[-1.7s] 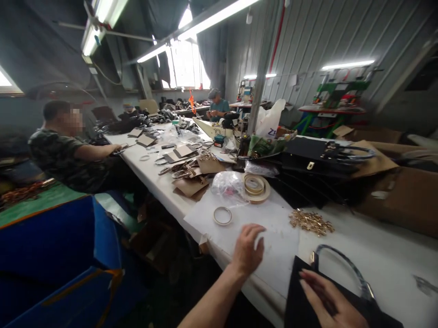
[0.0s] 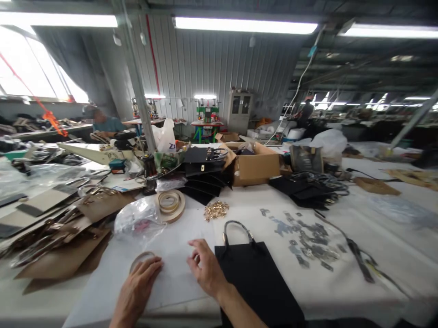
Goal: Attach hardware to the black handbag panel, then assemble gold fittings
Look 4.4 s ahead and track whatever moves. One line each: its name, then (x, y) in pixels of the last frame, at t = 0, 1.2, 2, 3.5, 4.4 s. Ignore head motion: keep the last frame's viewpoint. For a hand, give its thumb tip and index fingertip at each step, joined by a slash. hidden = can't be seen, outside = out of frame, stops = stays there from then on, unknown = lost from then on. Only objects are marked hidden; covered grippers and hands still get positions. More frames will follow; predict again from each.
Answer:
black handbag panel with handle: (255, 281) (259, 268) (253, 206) stops
thin tape roll: (143, 266) hidden (157, 270) (157, 269) (154, 262)
right hand: (190, 260)/(187, 245) (282, 236)/(277, 234) (272, 207)/(279, 204) (195, 257)/(195, 259) (231, 230)/(230, 231)

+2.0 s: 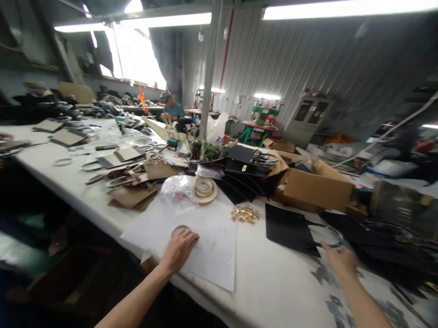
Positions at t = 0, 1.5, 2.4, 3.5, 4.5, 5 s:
small gold fitting: hidden hidden (235, 218) (246, 253) stops
left hand: (197, 240)/(199, 240) (198, 241)/(204, 236) (237, 220)/(234, 217) (244, 259)/(246, 257) (244, 260)/(244, 255) (242, 257)/(241, 250)
right hand: (319, 241)/(331, 242) (216, 243)/(215, 244) (259, 239)/(256, 239) (250, 251)/(248, 251) (247, 254)/(247, 254) (247, 254)/(246, 245)

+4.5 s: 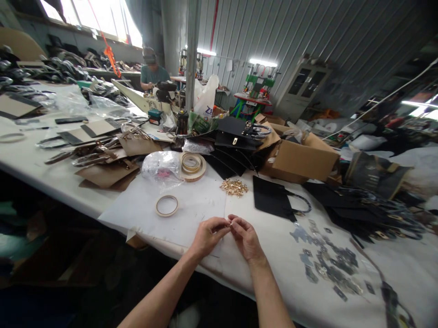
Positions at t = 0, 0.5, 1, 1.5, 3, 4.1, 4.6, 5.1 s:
small gold fitting: (229, 222) (230, 223) (225, 224) (229, 223) (265, 225) hidden (266, 226) (266, 226)
small gold fitting: hidden hidden hidden hidden (229, 191) (221, 219) (211, 219) (211, 219)
left hand: (230, 230)/(231, 225) (228, 227)/(228, 220) (227, 227)/(229, 223) (229, 228)/(225, 221) (233, 196)/(234, 196) (219, 226)/(224, 222) (186, 221)/(192, 211) (175, 214)/(179, 208)
right hand: (233, 223)/(234, 223) (234, 224)/(233, 216) (228, 227)/(224, 223) (231, 225)/(227, 221) (273, 220)/(271, 220) (266, 223)/(266, 222) (225, 218)/(226, 213) (182, 211)/(183, 202)

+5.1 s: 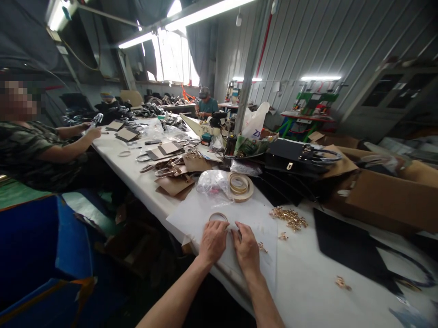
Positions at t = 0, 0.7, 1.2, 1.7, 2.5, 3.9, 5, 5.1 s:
small gold fitting: (262, 248) (262, 248) (262, 248) (267, 249) (276, 252) (277, 255) (272, 256) (282, 257)
left hand: (227, 231)/(231, 226) (231, 234)/(235, 232) (233, 234)/(236, 233) (234, 233)/(239, 225) (279, 260)/(281, 250) (280, 259)/(282, 252) (282, 264)/(278, 254) (282, 264)/(280, 251)
right hand: (234, 229)/(234, 221) (239, 235)/(234, 233) (239, 234)/(235, 233) (255, 245)/(253, 246) (291, 258)/(289, 253) (288, 260)/(284, 252) (284, 256)/(278, 257) (301, 260)/(292, 261)

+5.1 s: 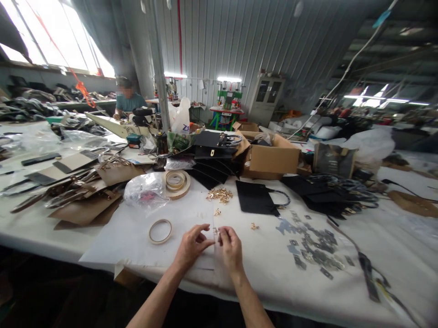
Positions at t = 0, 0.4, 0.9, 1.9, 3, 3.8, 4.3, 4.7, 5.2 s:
thin tape roll: (160, 231) (160, 231) (160, 231) (161, 234) (170, 231) stops
small gold fitting: (217, 233) (257, 232) (257, 234) stops
small gold fitting: (218, 212) (218, 212) (218, 212) (218, 212) (218, 212) (218, 212) (220, 213) (221, 231) (228, 230)
left hand: (213, 240)/(212, 230) (212, 240)/(211, 244) (188, 244)/(193, 235) (167, 243)/(175, 235) (178, 239)/(181, 240) (186, 229)/(186, 215) (222, 213)/(225, 213) (219, 226)/(218, 222) (226, 232)/(221, 230)
right hand: (224, 229)/(221, 233) (256, 230)/(257, 229) (254, 233)/(258, 226) (178, 243)/(173, 242) (180, 243)/(174, 241) (240, 231)/(240, 229) (237, 231)/(237, 229) (239, 231)/(239, 228) (232, 234)/(229, 230)

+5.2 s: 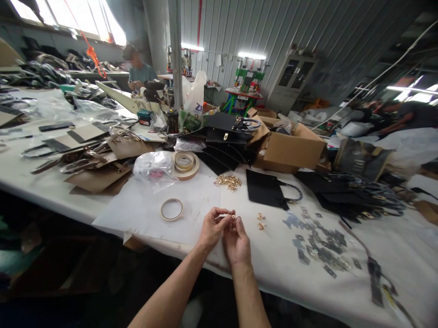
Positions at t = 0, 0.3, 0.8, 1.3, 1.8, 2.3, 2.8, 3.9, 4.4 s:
small gold fitting: (233, 216) (230, 217) (232, 218) (233, 218) (235, 218) (237, 223) (239, 220) (268, 226) (267, 225)
left hand: (232, 217)/(226, 214) (235, 221)/(228, 217) (236, 224)/(228, 221) (233, 219)/(227, 215) (236, 221)/(229, 218) (237, 225)/(239, 224) (240, 228)/(239, 213) (171, 225)/(178, 211) (173, 224)/(178, 215)
right hand: (237, 220)/(235, 216) (238, 220)/(235, 216) (237, 218)/(235, 214) (245, 219)/(242, 214) (238, 220)/(235, 217) (241, 223)/(238, 220) (242, 221)/(238, 220) (248, 223)/(250, 218) (181, 219)/(178, 217)

